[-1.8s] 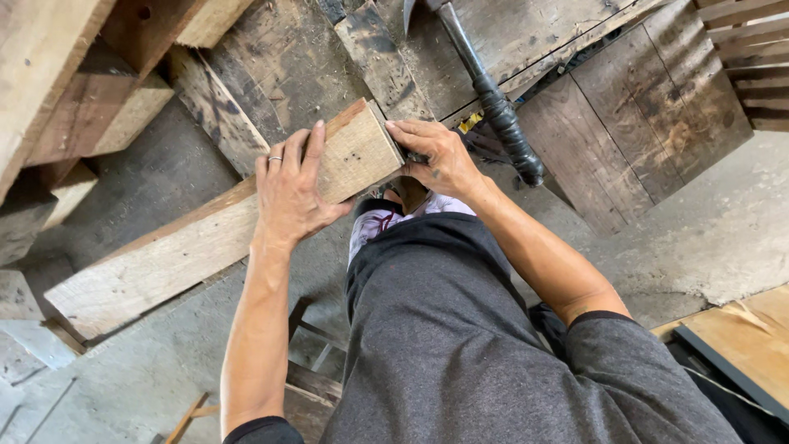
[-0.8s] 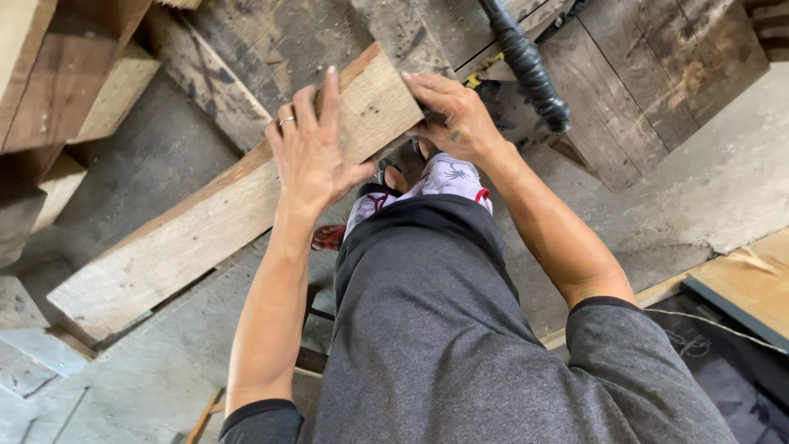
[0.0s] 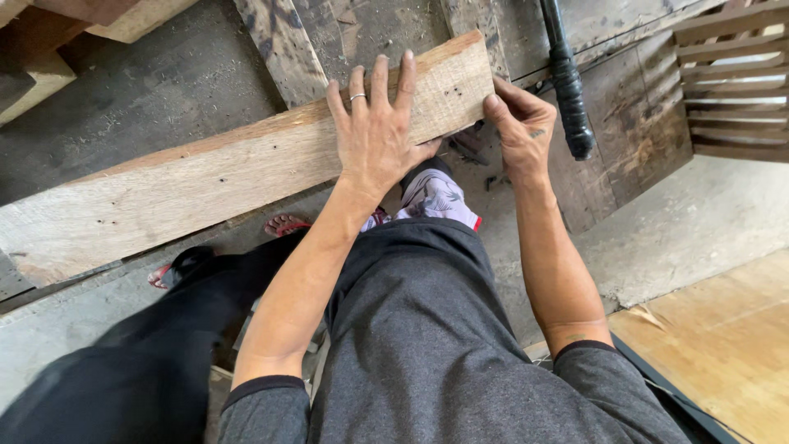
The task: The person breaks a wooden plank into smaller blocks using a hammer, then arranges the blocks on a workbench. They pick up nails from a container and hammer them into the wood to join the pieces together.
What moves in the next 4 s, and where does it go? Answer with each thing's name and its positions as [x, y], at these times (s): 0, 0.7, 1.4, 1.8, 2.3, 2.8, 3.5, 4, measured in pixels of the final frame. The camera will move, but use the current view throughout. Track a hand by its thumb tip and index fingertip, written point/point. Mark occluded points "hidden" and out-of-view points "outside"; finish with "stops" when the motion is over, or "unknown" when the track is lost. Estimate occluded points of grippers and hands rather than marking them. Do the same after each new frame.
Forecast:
curved light wooden plank: [240, 173] [270, 157] [296, 142] [285, 152] [279, 153] [268, 172] stops
claw hammer with black wrapped handle: [558, 49] [558, 49] [558, 49] [558, 49] [558, 49] [558, 49] [558, 49] [534, 36]
steel nail: hidden hidden hidden hidden hidden hidden [512, 158] [421, 80]
left hand: [436, 150]/[405, 52] [408, 156]/[378, 63] [375, 172]/[386, 95] [375, 177]/[381, 104] [375, 167]/[376, 99] [390, 155]/[389, 86] [532, 170]/[525, 150] [439, 82]/[434, 77]
right hand: [486, 100]/[490, 78] [488, 115]/[481, 93] [437, 138]/[443, 111] [438, 138]/[443, 110] [477, 114]/[481, 89] outside [517, 164]/[519, 164] [512, 70]/[539, 0]

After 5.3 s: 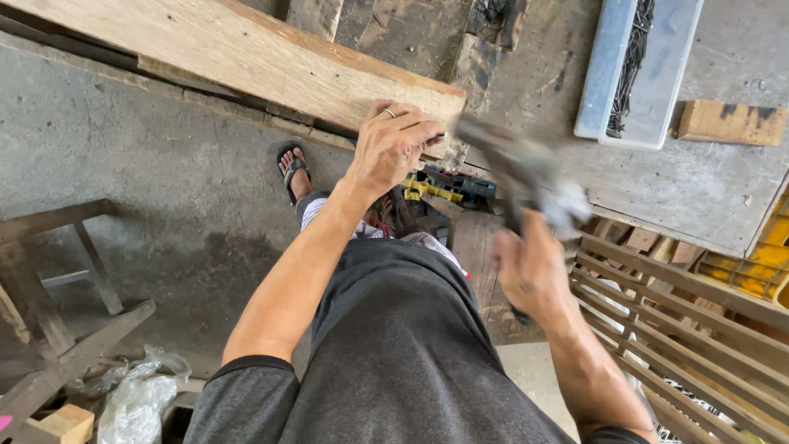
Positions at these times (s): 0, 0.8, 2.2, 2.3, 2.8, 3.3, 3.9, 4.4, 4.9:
claw hammer with black wrapped handle: [518, 210] [505, 202] outside [668, 330] [729, 371] [733, 297] [493, 198] [486, 186] [485, 186]
left hand: [424, 139]/[438, 127] [391, 72]/[385, 53] [395, 71]/[387, 36] [392, 72]/[383, 39] [376, 61]/[368, 23] [395, 71]/[387, 34] [394, 62]/[385, 25] [392, 67]/[384, 26] [388, 68]/[381, 27]
right hand: [507, 229]/[510, 223] [511, 222]/[515, 214] outside/[788, 337] [636, 299]/[621, 271] [674, 343]/[637, 293] [704, 353]/[697, 300] [499, 207]/[502, 207] [482, 194]/[494, 200] [487, 188]/[498, 182]

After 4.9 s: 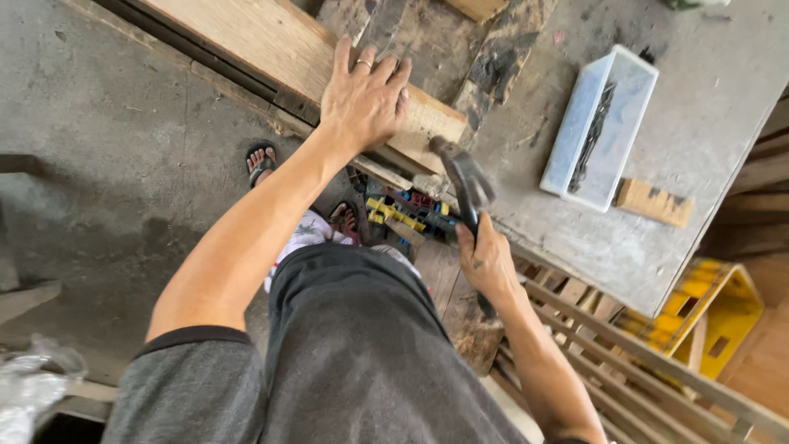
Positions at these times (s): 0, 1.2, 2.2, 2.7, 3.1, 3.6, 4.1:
curved light wooden plank: [271, 37] [271, 37] [271, 37] [299, 47] [313, 48] [310, 44] [310, 33]
claw hammer with black wrapped handle: [470, 222] [493, 189] stops
left hand: [402, 96]/[401, 58] [396, 72]/[392, 64] outside outside outside outside outside
right hand: [468, 225]/[477, 222] [562, 123]/[571, 123] [140, 6]/outside outside [145, 9]/outside [142, 3]/outside outside

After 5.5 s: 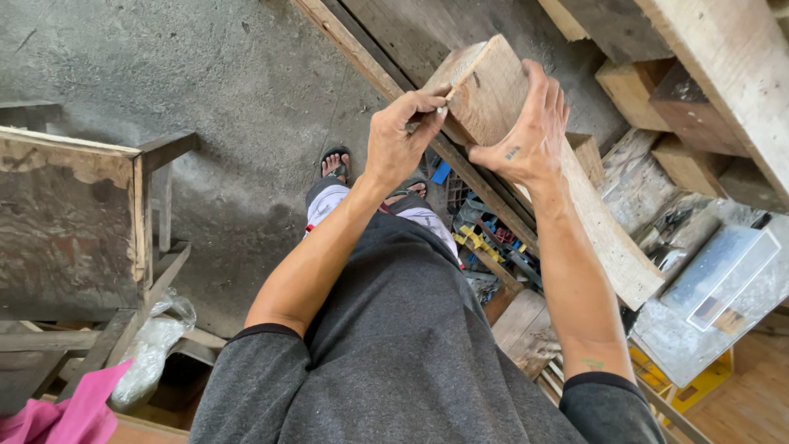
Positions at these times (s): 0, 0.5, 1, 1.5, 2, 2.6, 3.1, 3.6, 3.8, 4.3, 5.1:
curved light wooden plank: [577, 197] [571, 190] [577, 196] [576, 202] [566, 195] [559, 192] stops
claw hammer with black wrapped handle: [660, 269] [660, 269] [660, 269] [660, 269] [660, 269] [653, 300] [635, 300] [599, 306] [550, 279] [523, 223] [499, 224]
steel nail: [438, 111] [433, 108] [424, 97] [502, 98] [486, 114] [442, 91] [445, 76] [464, 93] [471, 103] [474, 117] [478, 116]
left hand: [442, 112]/[440, 101] [440, 101]/[435, 97] [435, 99]/[433, 91] [497, 107]/[499, 98] [486, 111]/[490, 104] [435, 92]/[432, 90] [443, 76]/[438, 73] [463, 95]/[458, 91] [469, 104]/[468, 99] [463, 113]/[479, 107] [445, 60]/[462, 46]
right hand: [478, 145]/[530, 61] [473, 144]/[527, 61] [474, 142]/[530, 53] [463, 136]/[525, 45] [460, 135]/[519, 43] [661, 298]/[674, 298] [634, 295]/[626, 298] [585, 312]/[569, 304] [534, 289]/[530, 274] [502, 246]/[517, 222] [484, 233]/[510, 213]

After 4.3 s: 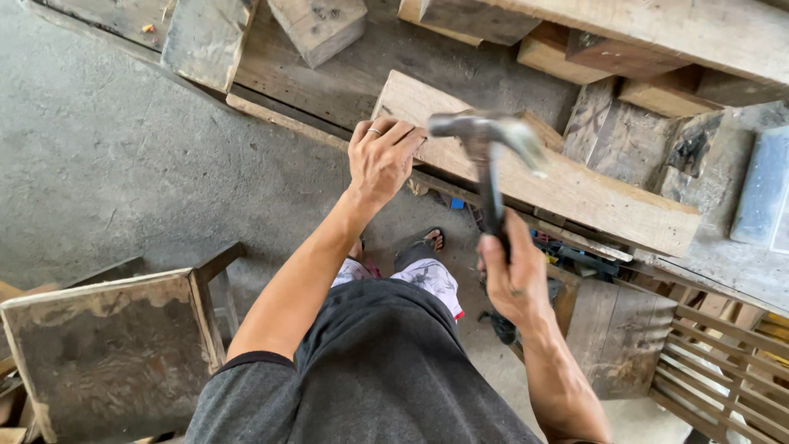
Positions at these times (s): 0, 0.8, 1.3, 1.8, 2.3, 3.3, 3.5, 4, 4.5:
claw hammer with black wrapped handle: [493, 210] [489, 222] [488, 228] [527, 224] [614, 337] [637, 342] [476, 205] [471, 204] [466, 201]
left hand: [414, 140]/[423, 130] [379, 107]/[388, 91] [400, 123]/[385, 91] stops
right hand: [488, 238]/[496, 211] [484, 235]/[502, 207] [482, 239]/[487, 237] [485, 236]/[486, 222] [551, 299]/[563, 270] [699, 363]/[703, 333] [472, 220]/[484, 223] [471, 211]/[482, 213] [466, 210]/[481, 210]

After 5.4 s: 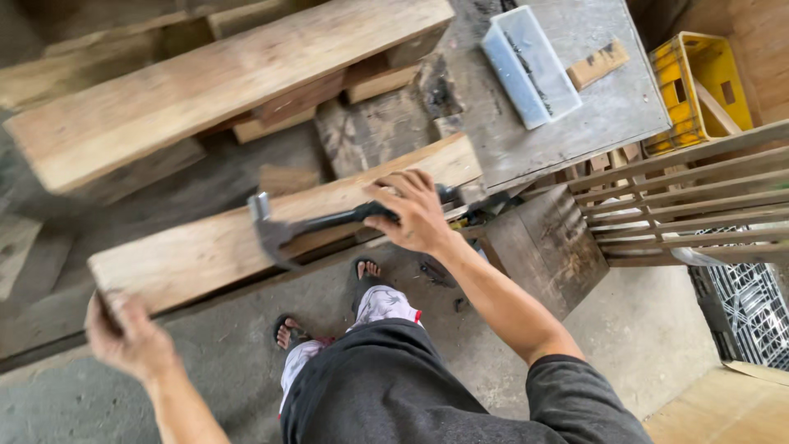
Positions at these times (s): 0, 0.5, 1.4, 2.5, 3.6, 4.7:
curved light wooden plank: [296, 222] [296, 222] [296, 222] [296, 222] [264, 237] [241, 244]
claw hammer with black wrapped handle: [351, 216] [344, 217] [344, 217] [388, 196] [281, 228] [256, 269]
left hand: [117, 291]/[106, 284] [82, 313]/[88, 314] [399, 264]/[375, 237] [151, 251]/[160, 243] [193, 253]/[189, 240] [204, 252]/[196, 231]
right hand: [375, 222]/[374, 191] [524, 91]/[526, 83] [431, 206]/[433, 204] [394, 202]/[382, 185] [264, 217]/[266, 211] [300, 291]/[270, 269]

